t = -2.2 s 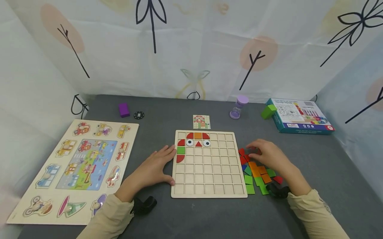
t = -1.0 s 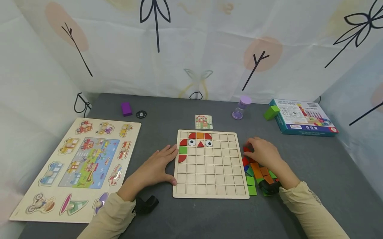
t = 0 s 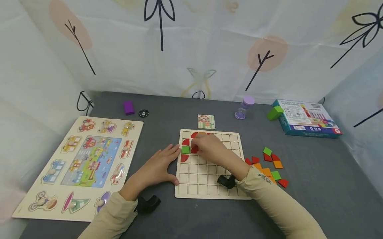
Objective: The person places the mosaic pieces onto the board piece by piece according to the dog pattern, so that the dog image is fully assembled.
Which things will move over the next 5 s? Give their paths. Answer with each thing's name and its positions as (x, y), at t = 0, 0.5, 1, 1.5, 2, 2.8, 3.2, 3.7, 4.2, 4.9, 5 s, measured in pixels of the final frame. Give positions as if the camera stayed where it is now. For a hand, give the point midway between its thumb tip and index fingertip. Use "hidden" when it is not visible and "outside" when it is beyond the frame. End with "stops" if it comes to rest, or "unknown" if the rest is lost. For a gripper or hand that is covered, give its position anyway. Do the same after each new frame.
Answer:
red quarter-circle tile: (256, 160) (256, 160) (256, 160) (256, 160) (255, 156) (244, 150) (203, 154) (195, 158) stops
right hand: (192, 150) (193, 149) (244, 148) (253, 158) (253, 158) (238, 153) (199, 157) (190, 160) (191, 161) (261, 151) (264, 154)

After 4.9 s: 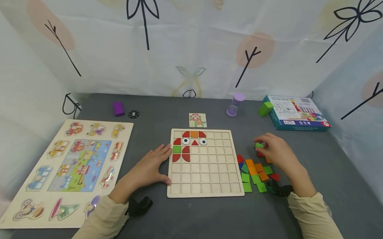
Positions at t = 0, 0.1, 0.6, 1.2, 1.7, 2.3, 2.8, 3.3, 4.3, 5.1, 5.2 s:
red quarter-circle tile: (260, 154) (260, 154) (259, 152) (219, 146) (204, 148) stops
red quarter-circle tile: (240, 159) (240, 159) (240, 159) (240, 159) (240, 159) (240, 159) (240, 159) (240, 158) (240, 154) (221, 153) (214, 154)
right hand: (252, 147) (255, 150) (253, 155) (213, 149) (198, 150) (226, 147) (243, 156) (236, 160) (236, 154) (216, 158) (209, 159)

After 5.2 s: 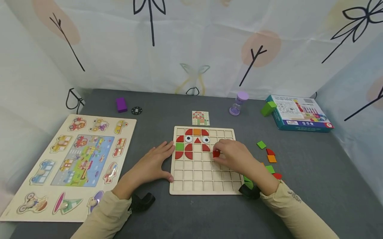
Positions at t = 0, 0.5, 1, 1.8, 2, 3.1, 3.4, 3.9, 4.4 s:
red quarter-circle tile: (216, 153) (206, 155) stops
orange square tile: (272, 159) (272, 159) (272, 159) (272, 159) (272, 159) (273, 160) (274, 159) (234, 150) (200, 154)
right hand: (212, 158) (201, 158) (204, 154) (269, 154) (270, 154) (265, 154) (270, 160) (228, 153) (195, 157)

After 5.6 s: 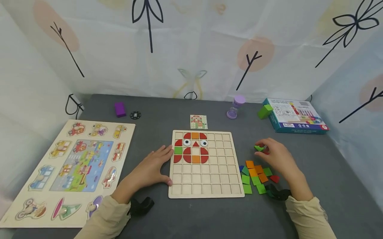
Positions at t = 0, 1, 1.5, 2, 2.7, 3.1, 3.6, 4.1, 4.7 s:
green square tile: (259, 147) (252, 144) (202, 163) (196, 167) stops
right hand: (253, 150) (249, 147) (198, 165) (191, 170) (250, 164) (250, 167) (245, 168) stops

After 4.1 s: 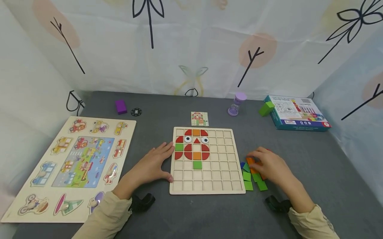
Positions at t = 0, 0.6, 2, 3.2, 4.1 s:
green square tile: (247, 176) (247, 176) (233, 170) (198, 175) (198, 175)
green square tile: (248, 186) (248, 186) hidden hidden (242, 181)
right hand: (245, 163) (244, 166) (227, 174) (235, 180) (236, 184)

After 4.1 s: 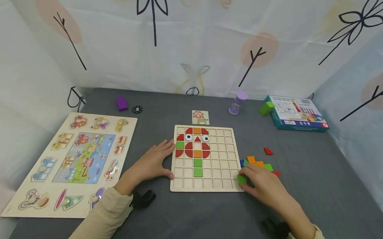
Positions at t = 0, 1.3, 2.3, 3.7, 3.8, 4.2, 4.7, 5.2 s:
green square tile: (242, 179) (198, 183) stops
orange square tile: (251, 159) (251, 159) (251, 158) (207, 163) stops
orange square tile: hidden (254, 167) (254, 167) (254, 167) (254, 167) (254, 166) (254, 165) (248, 161)
right hand: (236, 183) (212, 175) (245, 158) (201, 167) (203, 166) (239, 161) (248, 167) (242, 164)

